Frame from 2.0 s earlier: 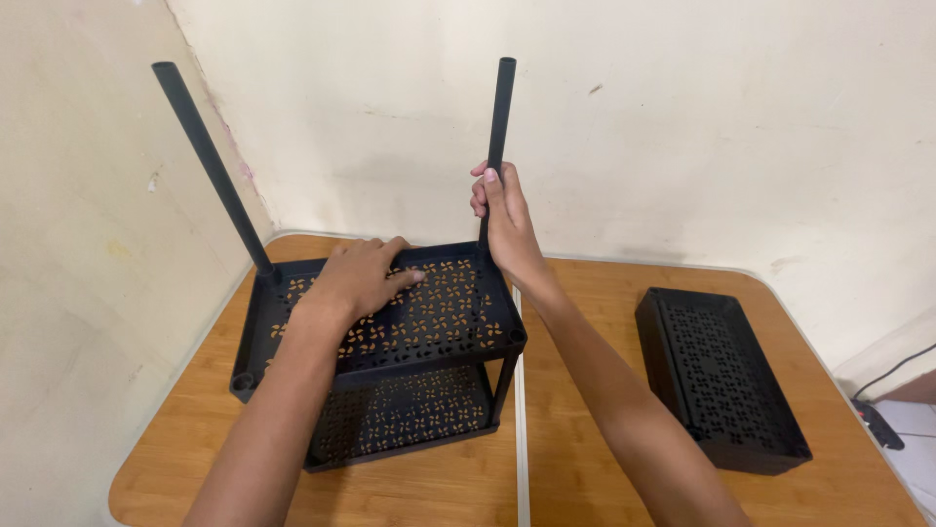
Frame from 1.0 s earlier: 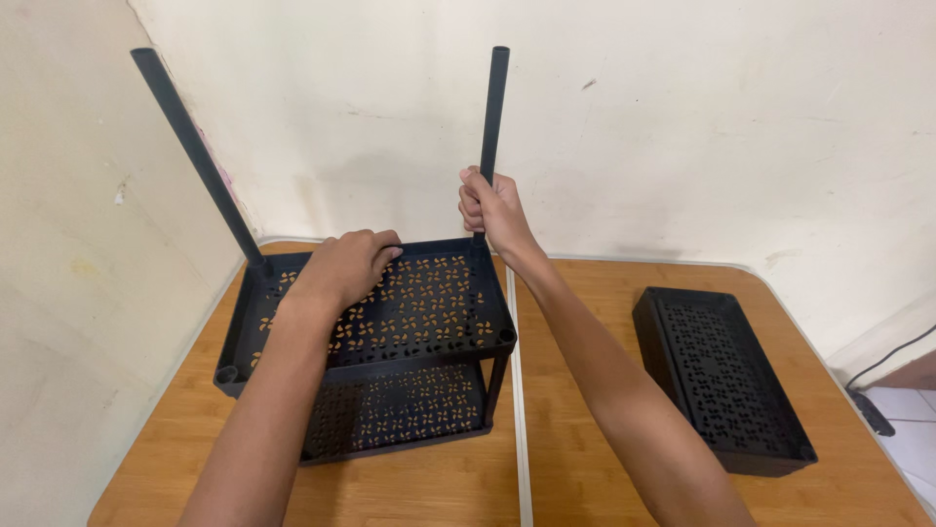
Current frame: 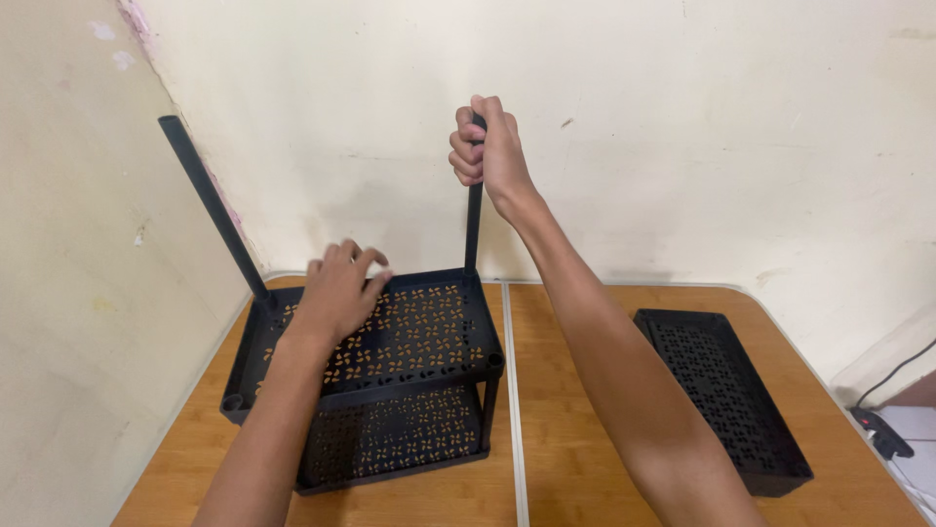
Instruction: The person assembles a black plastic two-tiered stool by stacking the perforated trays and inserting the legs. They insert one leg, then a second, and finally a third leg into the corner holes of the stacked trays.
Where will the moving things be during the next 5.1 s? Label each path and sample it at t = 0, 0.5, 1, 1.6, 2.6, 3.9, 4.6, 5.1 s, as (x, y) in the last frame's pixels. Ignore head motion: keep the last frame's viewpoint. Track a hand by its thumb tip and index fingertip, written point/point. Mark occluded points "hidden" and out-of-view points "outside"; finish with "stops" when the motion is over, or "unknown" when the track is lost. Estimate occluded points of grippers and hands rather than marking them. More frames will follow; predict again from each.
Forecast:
black plastic two-tier rack: (377, 366) (373, 380) (375, 385) (383, 379) (370, 379) (377, 369) (397, 390) (395, 361)
black plastic tube leg: (475, 190) (478, 203) (491, 204) (480, 187) (479, 207) (500, 284) stops
black plastic tube leg: (219, 215) (214, 236) (195, 242) (212, 222) (274, 190) (274, 190) (377, 186) (456, 278)
left hand: (384, 270)/(381, 259) (142, 122)/(186, 160) (115, 133)/(148, 206) (268, 183)/(180, 145) (360, 308)/(341, 279) (305, 317)/(267, 291) (349, 322)/(349, 289) (253, 283)/(294, 283)
right hand: (478, 96)/(489, 137) (483, 98)/(496, 144) (498, 101)/(515, 148) (468, 174)/(459, 158) (454, 194)/(484, 224) (422, 320)/(403, 281) (448, 237)/(449, 247) (509, 222)/(515, 267)

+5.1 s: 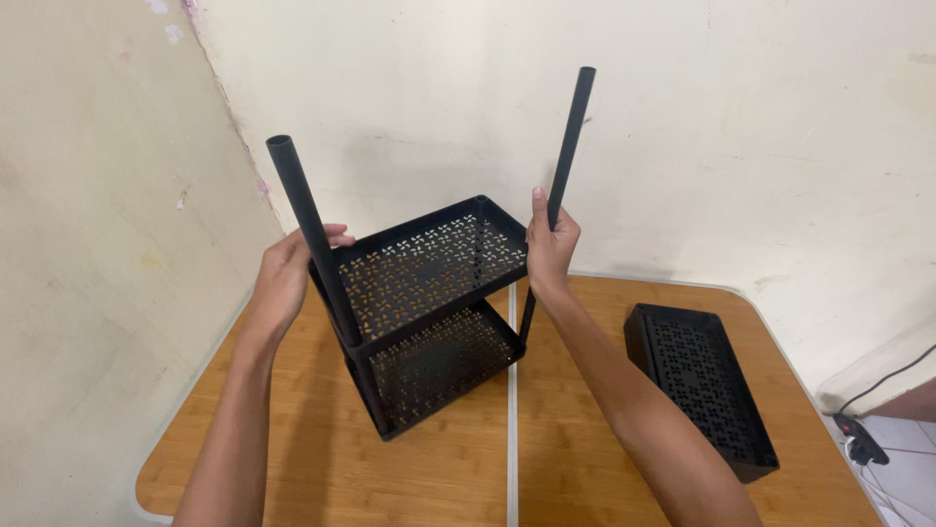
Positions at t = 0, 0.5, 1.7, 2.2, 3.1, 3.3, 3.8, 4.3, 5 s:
black plastic tube leg: (319, 249) (276, 229) (296, 247) (291, 249) (288, 238) (293, 241) (292, 237) (294, 241) (289, 234)
black plastic tube leg: (565, 161) (554, 237) (550, 227) (546, 250) (534, 228) (549, 230) (550, 229) (571, 228) (566, 252)
left hand: (312, 226)/(342, 232) (288, 235)/(312, 252) (254, 131)/(269, 185) (277, 191)/(302, 226) (252, 186)/(288, 221) (279, 216)/(305, 245) (263, 210)/(297, 258) (290, 229)/(318, 262) (269, 216)/(311, 250)
right hand: (536, 192)/(538, 234) (513, 220)/(508, 252) (565, 111)/(568, 160) (552, 197)/(526, 216) (569, 184)/(546, 224) (568, 186)/(545, 224) (570, 186)/(545, 225) (567, 185)/(544, 225) (559, 182)/(533, 222)

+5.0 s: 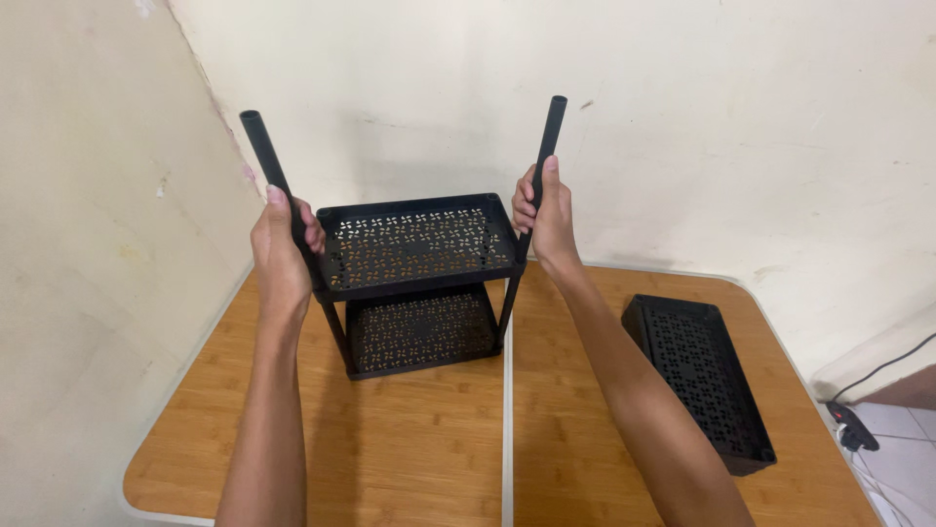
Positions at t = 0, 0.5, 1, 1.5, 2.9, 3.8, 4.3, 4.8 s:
black plastic tube leg: (288, 208) (299, 192) (303, 204) (304, 204) (303, 213) (275, 188) stops
left hand: (267, 185)/(308, 222) (262, 71)/(292, 113) (254, 97)/(283, 157) (247, 101)/(286, 152) (313, 160)/(294, 207) (441, 251)/(418, 222) stops
right hand: (557, 158)/(531, 200) (568, 76)/(543, 118) (566, 88)/(553, 135) (566, 87)/(569, 130) (577, 87)/(568, 137) (502, 193)/(505, 216) (505, 201)/(529, 231) (511, 208)/(505, 238)

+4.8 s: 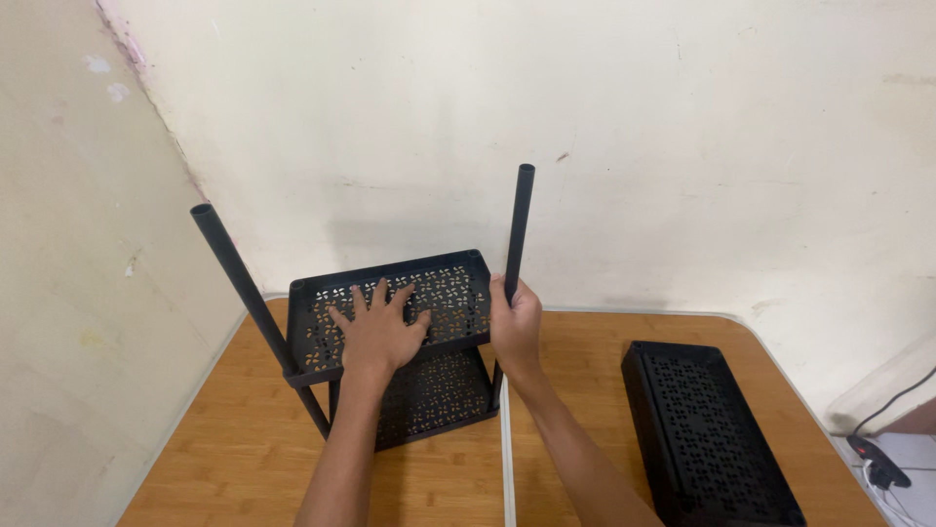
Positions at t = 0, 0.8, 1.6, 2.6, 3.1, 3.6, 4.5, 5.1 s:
black plastic tube leg: (515, 255) (515, 248) (504, 243) (501, 244) (497, 241) stops
left hand: (425, 315)/(406, 287) (423, 314)/(406, 286) (407, 306)/(397, 285) (400, 303)/(391, 283) (396, 300)/(386, 282) (395, 297)/(381, 281) stops
right hand: (496, 271)/(491, 302) (508, 213)/(499, 230) (519, 194)/(488, 223) (510, 243)/(481, 258) (505, 238)/(490, 278) (508, 241)/(484, 265) (509, 235)/(486, 273) (491, 143)/(490, 189)

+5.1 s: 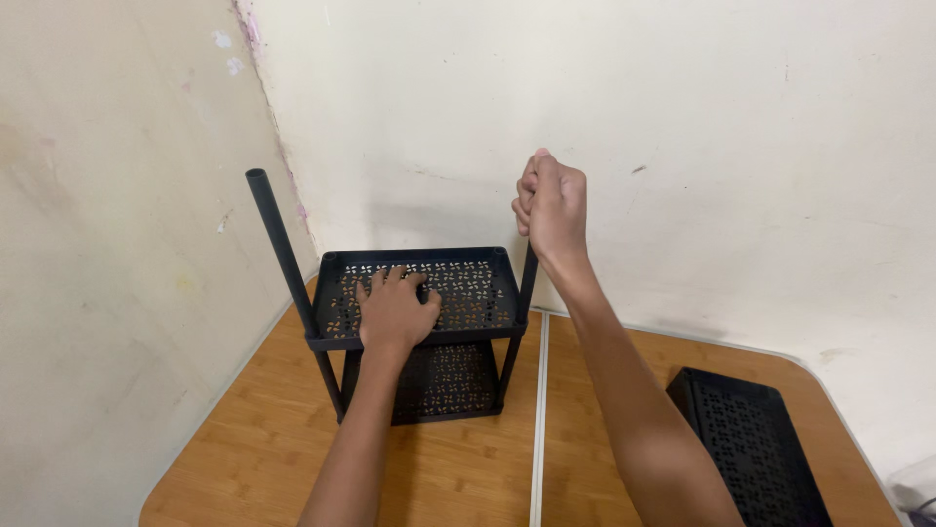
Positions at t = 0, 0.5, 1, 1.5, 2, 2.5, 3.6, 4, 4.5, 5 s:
black plastic tube leg: (287, 259) (287, 259) (287, 259) (287, 259) (310, 260) (308, 268) (309, 264) (293, 267) (405, 157) (405, 157)
black plastic tube leg: (534, 246) (540, 249) (538, 250) (543, 247) (557, 245) (556, 256) (557, 252) (551, 260) (549, 259) (553, 276)
left hand: (433, 293)/(419, 278) (432, 293)/(421, 277) (431, 292)/(419, 276) (375, 268)/(353, 240) (296, 158)/(324, 201) (280, 163)/(292, 221) (322, 206)/(320, 243) (315, 210)/(288, 252) (397, 282)/(380, 256) (424, 326)/(426, 301)
right hand: (544, 147)/(538, 194) (559, 187)/(536, 196) (532, 245)/(513, 264) (539, 240)/(523, 270) (578, 183)/(551, 201) (588, 163)/(575, 216) (561, 170)/(564, 223) (547, 192)/(574, 227) (555, 197)/(547, 224) (521, 245)/(505, 250)

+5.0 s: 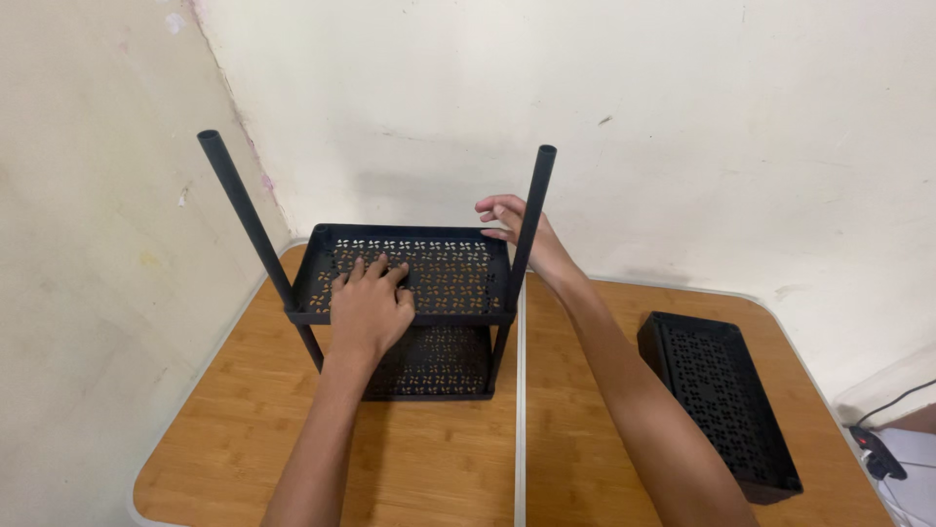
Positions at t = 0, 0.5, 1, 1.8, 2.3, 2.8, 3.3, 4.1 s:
black plastic two-tier rack: (409, 306) (416, 325) (442, 298) (441, 275) (429, 277) (431, 282) (430, 279) (417, 294)
black plastic tube leg: (528, 230) (528, 230) (528, 230) (528, 230) (365, 227) (364, 233) (364, 230) (307, 227)
left hand: (400, 290)/(400, 265) (375, 298)/(401, 281) (383, 243)/(373, 217) (406, 222)/(403, 211) (370, 157)/(384, 167) (358, 144)/(378, 191) (399, 213)/(382, 254) (344, 220)/(317, 261)
right hand: (493, 200)/(477, 206) (483, 295)/(464, 288) (503, 286)/(489, 252) (477, 254)/(483, 227) (465, 255)/(477, 212) (461, 256)/(479, 215) (460, 254)/(477, 215) (475, 214)/(497, 184)

